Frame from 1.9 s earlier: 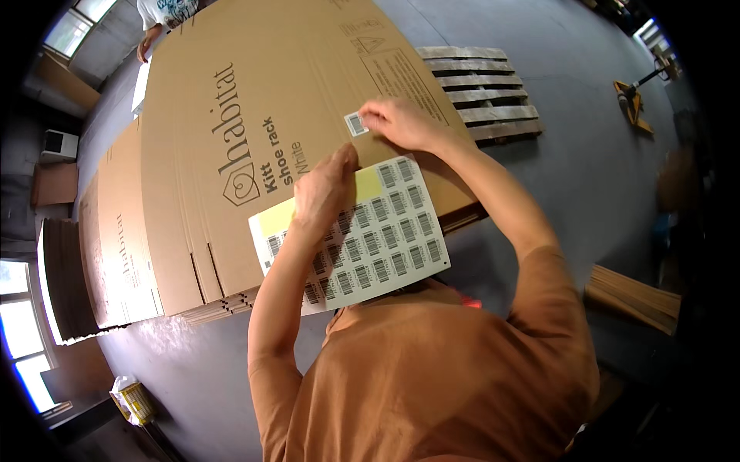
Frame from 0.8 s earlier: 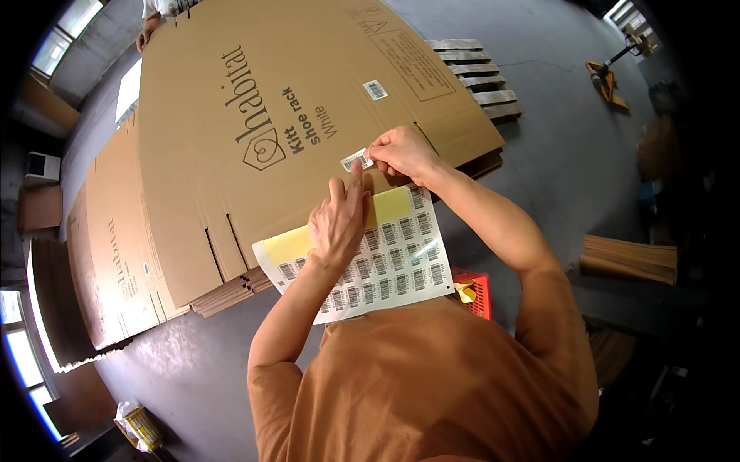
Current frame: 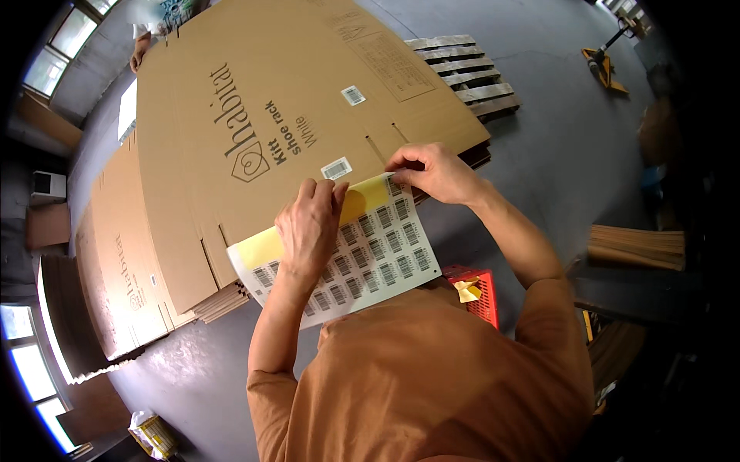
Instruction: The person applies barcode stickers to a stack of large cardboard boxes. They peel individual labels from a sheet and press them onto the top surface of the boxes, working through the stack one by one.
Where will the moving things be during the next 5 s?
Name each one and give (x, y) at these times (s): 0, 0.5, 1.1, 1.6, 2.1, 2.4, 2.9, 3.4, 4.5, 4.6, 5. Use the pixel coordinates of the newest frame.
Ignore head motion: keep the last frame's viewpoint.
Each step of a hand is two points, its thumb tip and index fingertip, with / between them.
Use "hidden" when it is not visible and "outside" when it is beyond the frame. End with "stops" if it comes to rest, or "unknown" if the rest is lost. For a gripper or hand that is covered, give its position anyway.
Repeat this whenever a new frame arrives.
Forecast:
barcode label sheet: (338, 252) (396, 220) (352, 198) (349, 197) (350, 189) (370, 179) (397, 189) (410, 216) (401, 229) (400, 240) (402, 240)
barcode sticker: (394, 185) (374, 131) (359, 93) stops
barcode sticker: hidden hidden hidden hidden hidden hidden hidden hidden (344, 152) (350, 142) (340, 167)
left hand: (341, 188)/(330, 196) (400, 155)/(392, 162) (375, 130)/(360, 108) (387, 130)/(365, 109) (332, 118)/(324, 107) (281, 180)/(249, 172) (327, 216)/(321, 189) (365, 194)/(364, 194) (347, 202)/(347, 215) (363, 211)/(359, 217) (365, 205)/(359, 195)
right hand: (393, 177)/(387, 167) (432, 151)/(426, 146) (347, 89)/(347, 90) (347, 95)/(343, 75) (381, 151)/(360, 123) (425, 140)/(409, 111) (464, 154)/(457, 133) (452, 186)/(454, 167) (387, 154)/(388, 158) (384, 140)/(386, 146) (366, 163)/(370, 169)

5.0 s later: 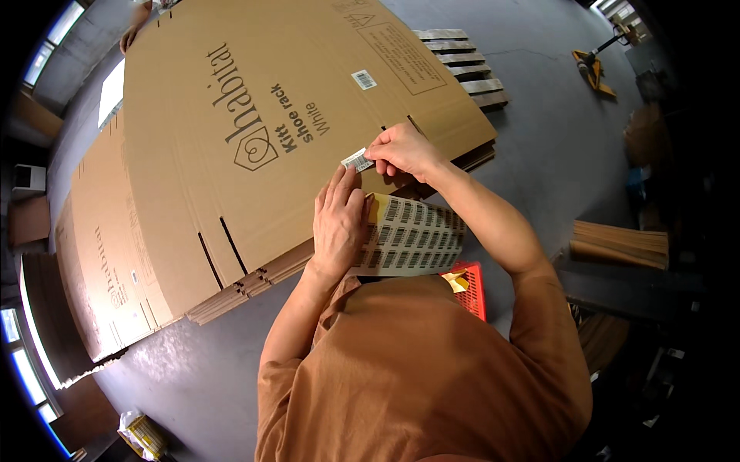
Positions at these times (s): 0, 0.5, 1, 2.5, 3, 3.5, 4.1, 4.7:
barcode label sheet: (405, 236) (403, 233) (443, 214) (431, 154) (437, 200) (408, 221) (397, 206) (423, 202)
barcode sticker: hidden hidden hidden (382, 83) (390, 93) (353, 159) stops
left hand: (366, 199)/(360, 188) (354, 200)/(356, 195) (392, 184)/(388, 184) (378, 112)/(369, 109) (381, 185)/(377, 181) (371, 202)/(366, 195) (331, 197)/(328, 201) (403, 172)/(393, 173)
right hand: (367, 153)/(371, 160) (381, 156)/(388, 152) (426, 191)/(424, 179) (359, 80)/(360, 80) (397, 89)/(393, 77) (362, 151)/(364, 138) (421, 190)/(416, 171) (429, 159)/(425, 155)

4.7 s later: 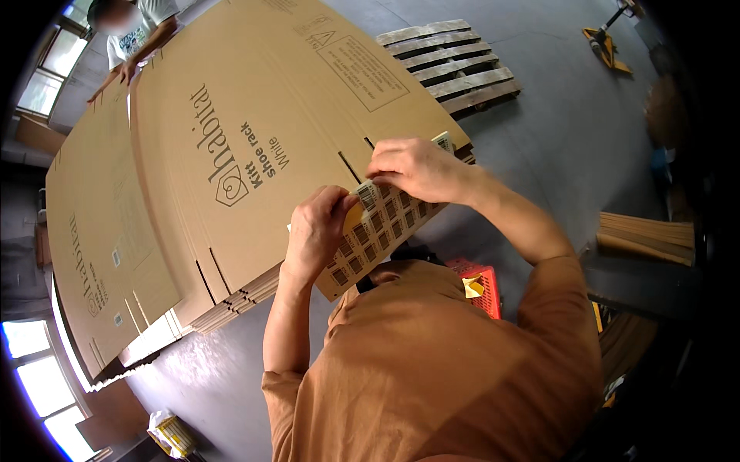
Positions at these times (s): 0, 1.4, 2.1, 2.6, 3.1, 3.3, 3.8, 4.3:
barcode label sheet: (376, 228) (383, 181) (367, 253) (370, 247) (356, 257) (337, 249) (348, 249) (348, 237)
barcode sticker: hidden (349, 109) (316, 188) (312, 190) (317, 190) (317, 190) (317, 190) hidden
left hand: (353, 197)/(345, 200) (355, 143)/(335, 122) (338, 225)/(324, 222) (353, 209)/(323, 182) (332, 238)/(308, 221) (327, 237)/(304, 247) (341, 212)/(337, 214) (326, 182)/(323, 197)
right hand: (379, 182)/(374, 177) (330, 105)/(329, 103) (329, 175)/(332, 161) (318, 145)/(323, 117) (354, 180)/(351, 147) (377, 228)/(360, 208) (368, 205)/(362, 197) (364, 187)/(360, 181)

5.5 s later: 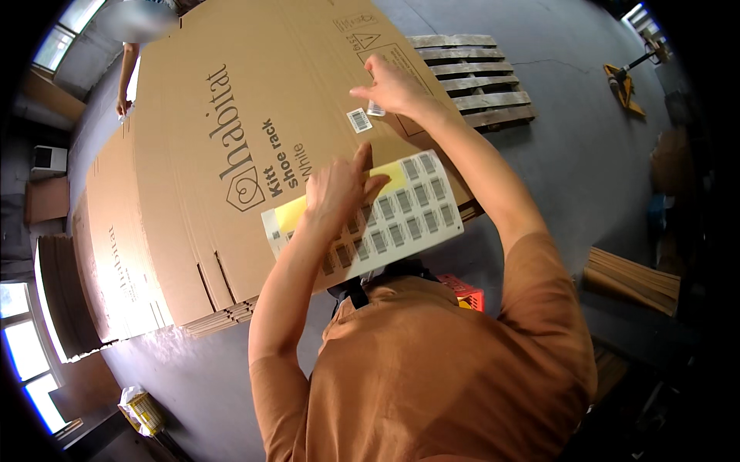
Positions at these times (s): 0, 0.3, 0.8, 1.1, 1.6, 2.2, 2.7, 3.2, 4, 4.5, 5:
barcode label sheet: (368, 219) (348, 271) (345, 274) (345, 277) (359, 280) (357, 291) (329, 255) (340, 232) (327, 288) (322, 292) (312, 297)
barcode sticker: (376, 109) (354, 194) (339, 206) (338, 209) (331, 214) hidden hidden hidden hidden hidden hidden
barcode sticker: hidden hidden hidden hidden hidden hidden (381, 164) (361, 126) stops
barcode sticker: hidden hidden hidden hidden hidden hidden (407, 176) (384, 123) (359, 196) (340, 208) (335, 212)
left hand: (383, 181)/(362, 152) (358, 253)/(342, 255) (355, 245)/(341, 234) (356, 241)/(344, 231) (369, 248)/(362, 243) (370, 225)/(363, 231) (344, 193)/(334, 200) (380, 169)/(365, 139) (354, 244)/(350, 235) (357, 241)/(336, 211) (345, 250)/(323, 227)
right hand: (361, 94)/(371, 68) (369, 175)/(368, 154) (350, 191)/(351, 169) (355, 185)/(353, 164) (410, 247)/(409, 235) (405, 228)/(400, 226) (394, 147)/(391, 146) (361, 114)/(362, 114) (375, 178)/(374, 163) (351, 196)/(353, 184) (362, 221)/(355, 199)

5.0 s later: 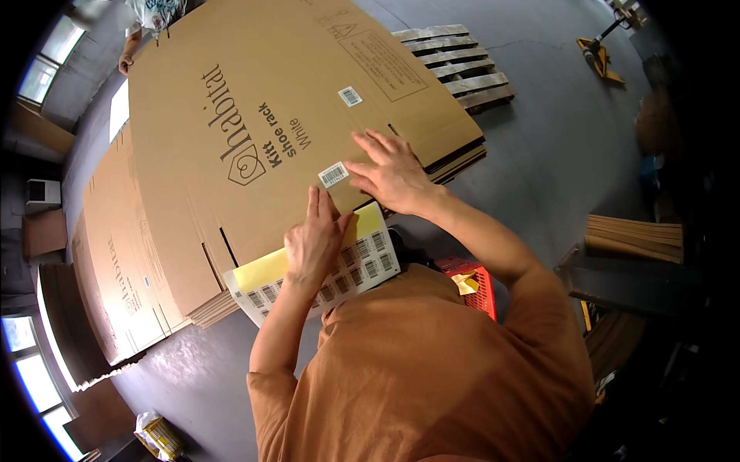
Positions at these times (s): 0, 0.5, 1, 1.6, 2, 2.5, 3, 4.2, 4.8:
barcode label sheet: (318, 266) (358, 204) (394, 186) (399, 204) (395, 199) (411, 178) (420, 163) (433, 183) (416, 251)
barcode sticker: hidden hidden hidden hidden hidden hidden hidden (368, 96) (343, 167)
left hand: (347, 213)/(322, 194) (255, 203)/(234, 187) (310, 217)/(279, 181) (329, 224)/(322, 215) (351, 193)/(344, 189) (343, 168)/(351, 185) (330, 153)/(340, 175) (371, 129)/(359, 129) (363, 212)/(355, 207)
right hand: (360, 181)/(351, 160) (426, 184)/(418, 133) (486, 172)/(481, 137) (474, 190)/(477, 183) (438, 167)/(436, 143) (373, 165)/(372, 161) (378, 145)/(375, 142) (346, 91)/(350, 77) (355, 155)/(357, 147)

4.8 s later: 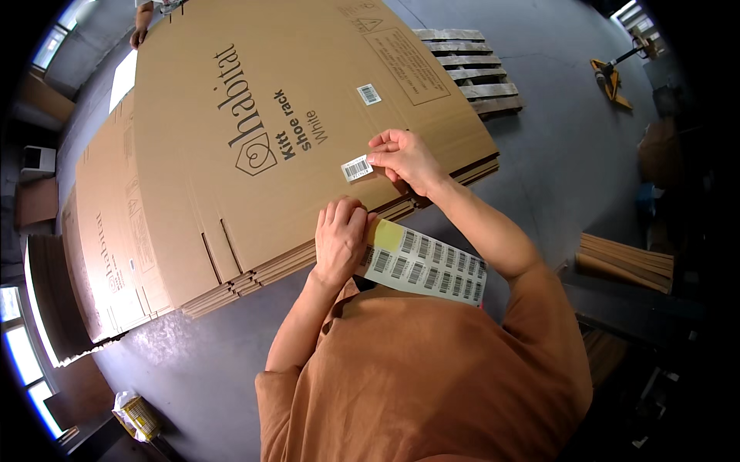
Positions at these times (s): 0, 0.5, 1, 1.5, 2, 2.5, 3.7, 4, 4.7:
barcode label sheet: (421, 261) (404, 244) (403, 217) (431, 193) (427, 180) (417, 181) (416, 174) (413, 186) (393, 218)
barcode sticker: hidden hidden hidden (404, 175) (396, 164) (406, 130) (365, 91) stops
left hand: (372, 217)/(364, 212) (364, 198)/(357, 188) (335, 187)/(336, 195) (373, 178)/(366, 175) (364, 165)/(358, 169) (357, 167)/(349, 172) (349, 142)/(343, 139) (360, 154)/(350, 138) (356, 198)/(351, 201)
right hand: (370, 157)/(372, 148) (360, 158)/(366, 143) (416, 199)/(415, 186) (421, 172)/(418, 161) (413, 159)/(411, 150) (419, 111)/(414, 111) (398, 142)/(392, 130) (405, 167)/(396, 157) (386, 144)/(387, 146)

